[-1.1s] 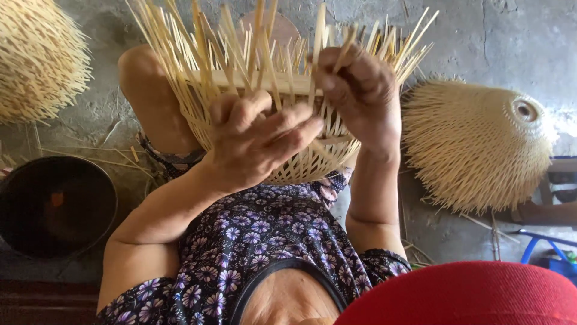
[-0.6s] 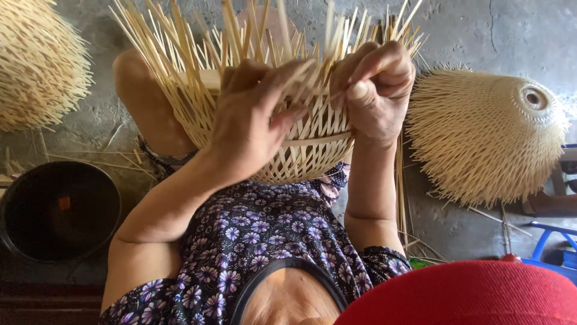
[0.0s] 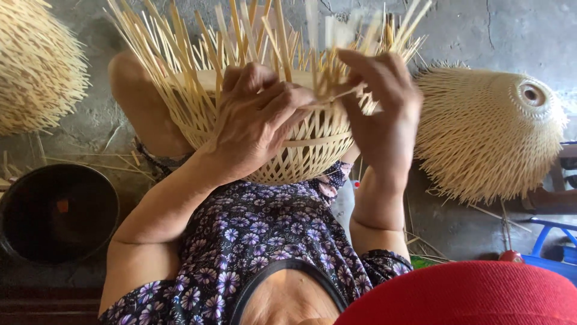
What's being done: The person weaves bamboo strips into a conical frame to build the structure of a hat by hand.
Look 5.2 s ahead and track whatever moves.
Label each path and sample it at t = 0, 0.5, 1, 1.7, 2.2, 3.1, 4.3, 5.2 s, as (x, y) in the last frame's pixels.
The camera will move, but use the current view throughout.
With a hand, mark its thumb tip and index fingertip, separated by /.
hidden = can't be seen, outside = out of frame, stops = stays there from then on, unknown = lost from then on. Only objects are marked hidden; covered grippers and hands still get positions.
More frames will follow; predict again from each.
half-woven bamboo hat frame with loose strip ends: (275, 104) (272, 107) (268, 107) (266, 109) (264, 108) (259, 111) (255, 112) (261, 109)
left hand: (311, 106)/(307, 100) (316, 116)/(312, 108) (304, 104)/(288, 85) (301, 109)/(289, 101) (288, 113)/(287, 113) (283, 120)/(275, 106) (274, 160)/(255, 130) (270, 123)/(254, 114)
right hand: (338, 76)/(341, 54) (313, 85)/(318, 51) (302, 91)/(307, 86) (303, 84)/(306, 86) (294, 88)/(306, 77) (288, 93)/(293, 84) (287, 78)/(297, 71) (285, 82)/(298, 63)

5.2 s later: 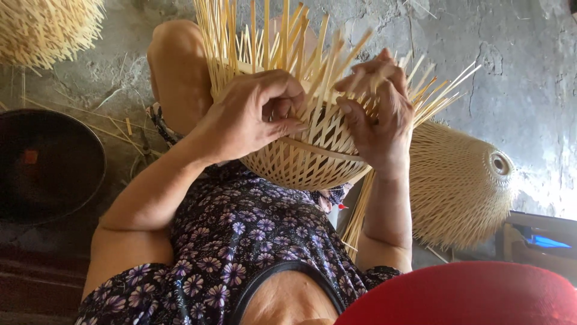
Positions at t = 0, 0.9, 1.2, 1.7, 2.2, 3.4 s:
left hand: (302, 125)/(292, 112) (306, 126)/(295, 114) (310, 126)/(300, 110) (308, 121)/(314, 119) (316, 114)/(312, 101) (271, 112)/(260, 106)
right hand: (336, 92)/(352, 80) (315, 109)/(324, 90) (318, 102)/(330, 86) (331, 81)/(333, 78) (326, 99)/(339, 94) (320, 85)/(345, 78)

